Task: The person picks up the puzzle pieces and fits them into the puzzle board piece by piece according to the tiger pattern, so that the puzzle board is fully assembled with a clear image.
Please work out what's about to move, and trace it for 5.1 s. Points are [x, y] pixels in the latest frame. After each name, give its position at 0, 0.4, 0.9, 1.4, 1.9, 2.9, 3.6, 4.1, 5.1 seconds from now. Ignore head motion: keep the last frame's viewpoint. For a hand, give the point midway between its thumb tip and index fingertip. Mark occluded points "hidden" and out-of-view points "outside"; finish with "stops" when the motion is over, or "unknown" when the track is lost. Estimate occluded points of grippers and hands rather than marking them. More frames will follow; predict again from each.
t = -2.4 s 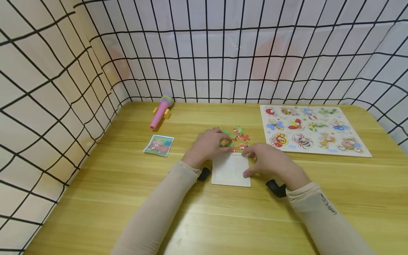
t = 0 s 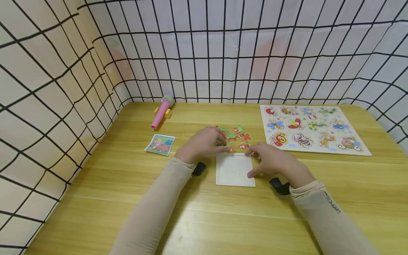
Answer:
green and orange corner puzzle piece: [229, 148] [228, 157] [225, 161] stops
left hand: [231, 149] [229, 156] [226, 162] [227, 161] [227, 161] [229, 161] [228, 161] [228, 161] [225, 163]

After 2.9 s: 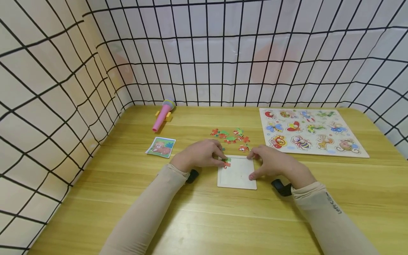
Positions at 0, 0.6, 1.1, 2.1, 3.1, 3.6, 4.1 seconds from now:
left hand: [229, 163] [228, 163] [228, 163] [225, 165] [223, 161] [214, 148] [214, 144]

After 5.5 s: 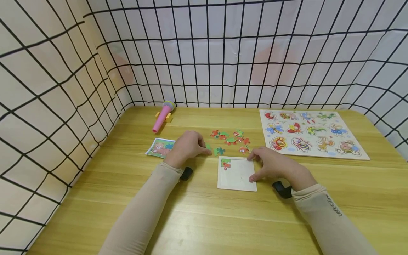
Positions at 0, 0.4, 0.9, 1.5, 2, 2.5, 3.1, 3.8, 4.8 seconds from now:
light green and orange puzzle piece: [210, 149] [208, 151] [208, 152] [208, 152] [210, 152] [219, 153] [229, 160] [232, 161] [235, 162]
left hand: [210, 152] [207, 147] [209, 151] [208, 153] [209, 153] [218, 155] [228, 160] [231, 162] [235, 164]

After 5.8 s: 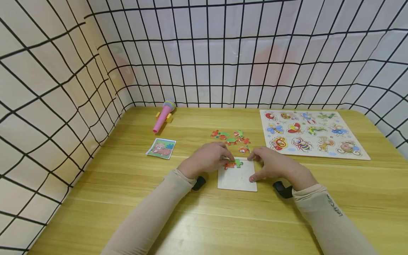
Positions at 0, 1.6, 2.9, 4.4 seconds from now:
left hand: [234, 162] [236, 165] [227, 158] [222, 152]

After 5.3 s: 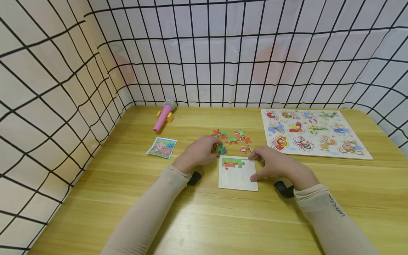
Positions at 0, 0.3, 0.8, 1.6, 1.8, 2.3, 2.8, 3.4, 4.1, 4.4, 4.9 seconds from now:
dark green puzzle piece: [221, 149] [218, 148] [219, 147] [240, 164] [240, 164] [244, 166] stops
left hand: [224, 149] [221, 144] [223, 144] [241, 158] [242, 159] [248, 161] [247, 165] [249, 165] [248, 165] [248, 166] [240, 154]

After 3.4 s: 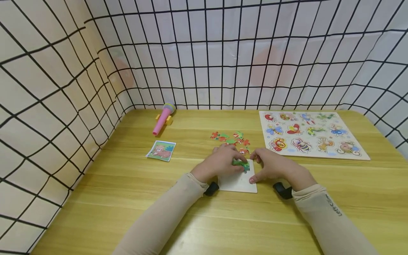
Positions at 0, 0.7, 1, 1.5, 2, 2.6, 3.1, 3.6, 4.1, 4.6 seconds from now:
left hand: [248, 167] [247, 167] [247, 167] [239, 156] [223, 148] [225, 149] [217, 141] [219, 137] [221, 136] [223, 137]

